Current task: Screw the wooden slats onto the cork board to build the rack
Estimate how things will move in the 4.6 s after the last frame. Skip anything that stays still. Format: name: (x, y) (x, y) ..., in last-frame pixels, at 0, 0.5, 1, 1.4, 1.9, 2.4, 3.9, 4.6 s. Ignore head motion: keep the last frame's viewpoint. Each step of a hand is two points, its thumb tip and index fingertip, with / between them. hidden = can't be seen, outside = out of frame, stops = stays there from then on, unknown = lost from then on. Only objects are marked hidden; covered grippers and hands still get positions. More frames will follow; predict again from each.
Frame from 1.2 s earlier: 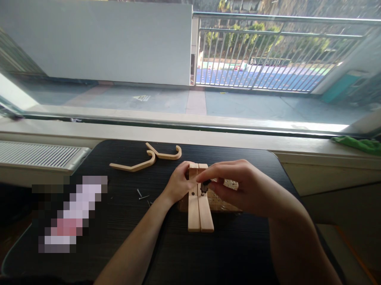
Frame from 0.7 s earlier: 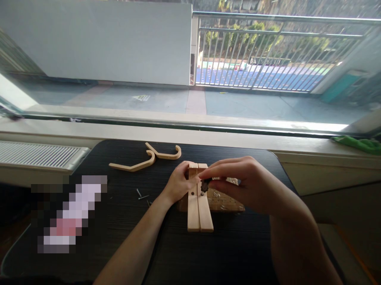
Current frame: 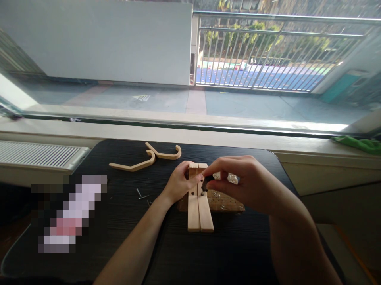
right hand: (206, 184)/(203, 179) (204, 185)/(207, 179) (203, 185)/(210, 178) (204, 184)/(209, 177) (205, 182)/(199, 178) (208, 185)/(197, 181) (205, 186)/(211, 179) (206, 183)/(213, 178)

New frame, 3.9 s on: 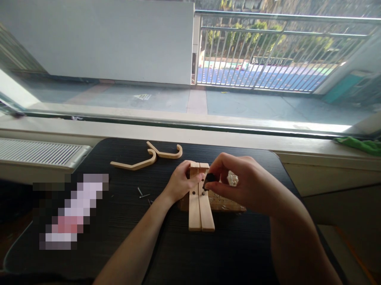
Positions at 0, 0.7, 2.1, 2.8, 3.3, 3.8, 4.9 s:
stubby black screwdriver: (209, 180) (210, 179) (209, 176) (209, 189) (206, 190) (205, 187) hidden
right hand: (207, 185)/(213, 179) (208, 182)/(215, 178) (207, 174)/(199, 170) (220, 195)/(217, 191) (221, 192)/(209, 190) (224, 190)/(211, 191) (216, 187)/(218, 193)

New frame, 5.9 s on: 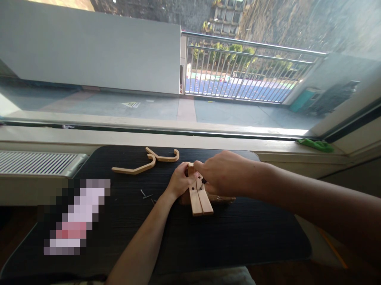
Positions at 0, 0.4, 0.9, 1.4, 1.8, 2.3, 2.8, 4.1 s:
right hand: (202, 181)/(199, 171) (211, 177)/(204, 181) (203, 181)/(195, 176) (200, 184)/(194, 177) (200, 182)/(194, 179) (198, 182)/(196, 177) (200, 179)/(200, 180) (217, 178)/(205, 178)

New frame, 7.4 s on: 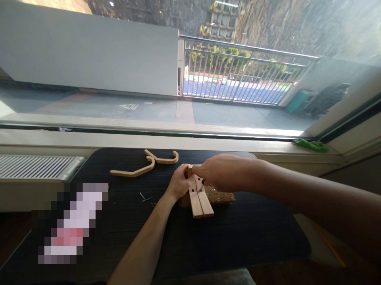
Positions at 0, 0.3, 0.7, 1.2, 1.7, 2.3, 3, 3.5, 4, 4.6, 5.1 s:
right hand: (208, 179)/(198, 177) (209, 179)/(200, 178) (203, 179)/(202, 178) (205, 181)/(203, 183) (204, 186)/(199, 175) (212, 177)/(202, 180) (209, 180)/(200, 178) (203, 184)/(201, 179) (201, 182)/(202, 180) (196, 174)/(197, 169) (199, 180)/(193, 183)

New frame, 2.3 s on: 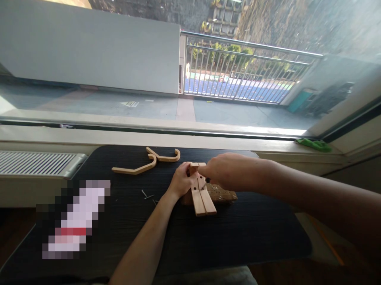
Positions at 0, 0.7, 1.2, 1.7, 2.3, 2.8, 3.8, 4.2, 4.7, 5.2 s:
right hand: (214, 175)/(204, 179) (212, 178)/(202, 176) (205, 182)/(203, 178) (203, 180)/(204, 179) (199, 172)/(199, 168) (201, 178)/(196, 181) (200, 161)/(202, 175) (205, 166)/(203, 189) (208, 162)/(211, 184) (205, 165)/(207, 186)

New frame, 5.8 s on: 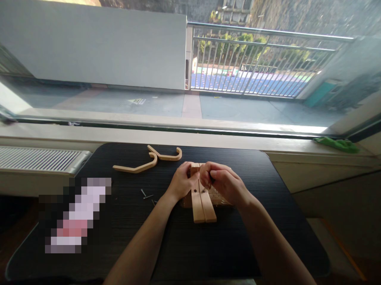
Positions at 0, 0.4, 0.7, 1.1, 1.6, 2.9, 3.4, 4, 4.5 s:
right hand: (209, 175)/(209, 183) (207, 174)/(206, 187) (208, 175)/(205, 189) (209, 177)/(199, 175) (197, 178)/(197, 185) (200, 172)/(204, 183) (204, 172)/(204, 182) (203, 176)/(208, 188) (209, 175)/(199, 183)

